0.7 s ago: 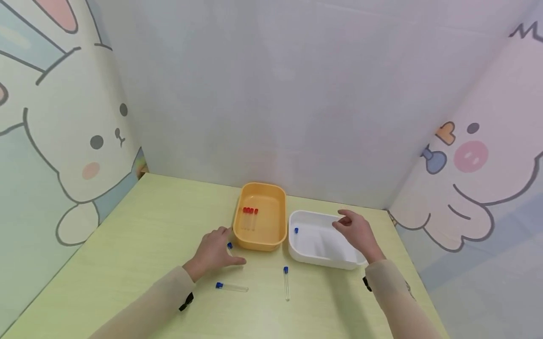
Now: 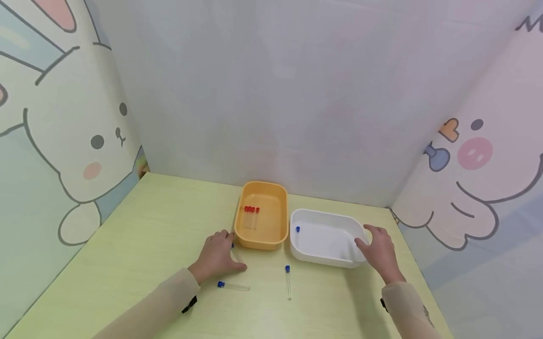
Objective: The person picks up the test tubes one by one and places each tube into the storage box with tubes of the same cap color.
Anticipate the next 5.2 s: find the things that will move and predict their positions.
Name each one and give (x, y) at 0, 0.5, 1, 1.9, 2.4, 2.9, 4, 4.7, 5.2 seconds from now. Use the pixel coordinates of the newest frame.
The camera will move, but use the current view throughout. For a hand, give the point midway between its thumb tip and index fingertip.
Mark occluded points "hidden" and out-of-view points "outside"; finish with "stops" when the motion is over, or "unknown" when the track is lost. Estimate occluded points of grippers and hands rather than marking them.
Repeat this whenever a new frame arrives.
blue-capped test tube: (237, 254) (232, 248) (228, 225) (276, 224) (296, 225) (304, 228) hidden hidden hidden
left hand: (239, 255) (234, 249) (227, 225) (278, 222) (299, 224) (309, 228) (309, 238) (309, 235) (310, 229)

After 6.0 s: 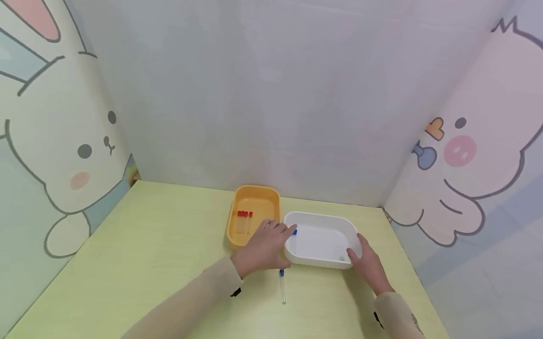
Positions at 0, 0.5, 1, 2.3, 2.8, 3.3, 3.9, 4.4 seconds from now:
blue-capped test tube: (283, 286) (283, 286) (283, 286) (292, 270) (297, 250) (303, 239) (310, 233) (308, 236)
left hand: (294, 249) (293, 268) (289, 287) (297, 271) (304, 252) (309, 241) (316, 234) (313, 236)

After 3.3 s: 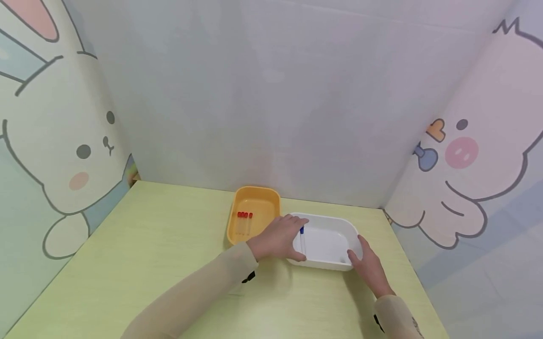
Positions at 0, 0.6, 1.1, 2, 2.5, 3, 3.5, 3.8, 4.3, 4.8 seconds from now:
left hand: (309, 243) (316, 235) (313, 237) (306, 243) (309, 234) (301, 220) (280, 219) (259, 223) (233, 234) (222, 259)

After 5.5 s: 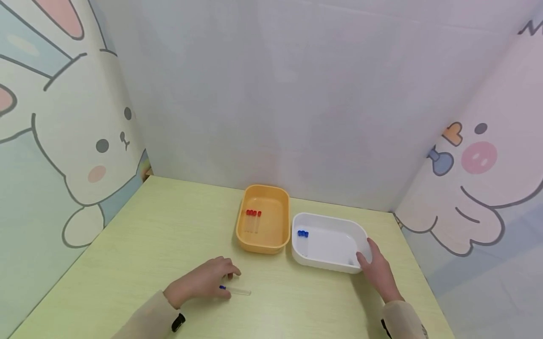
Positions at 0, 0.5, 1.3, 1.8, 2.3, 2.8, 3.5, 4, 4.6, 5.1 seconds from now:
blue-capped test tube: (235, 291) (233, 290) (231, 282) (230, 284) (245, 283) (271, 275) (298, 250) (313, 236) (315, 238) (315, 241)
left hand: (233, 292) (228, 294) (227, 281) (228, 288) (249, 288) (274, 279) (301, 253) (317, 239) (319, 241) (319, 246)

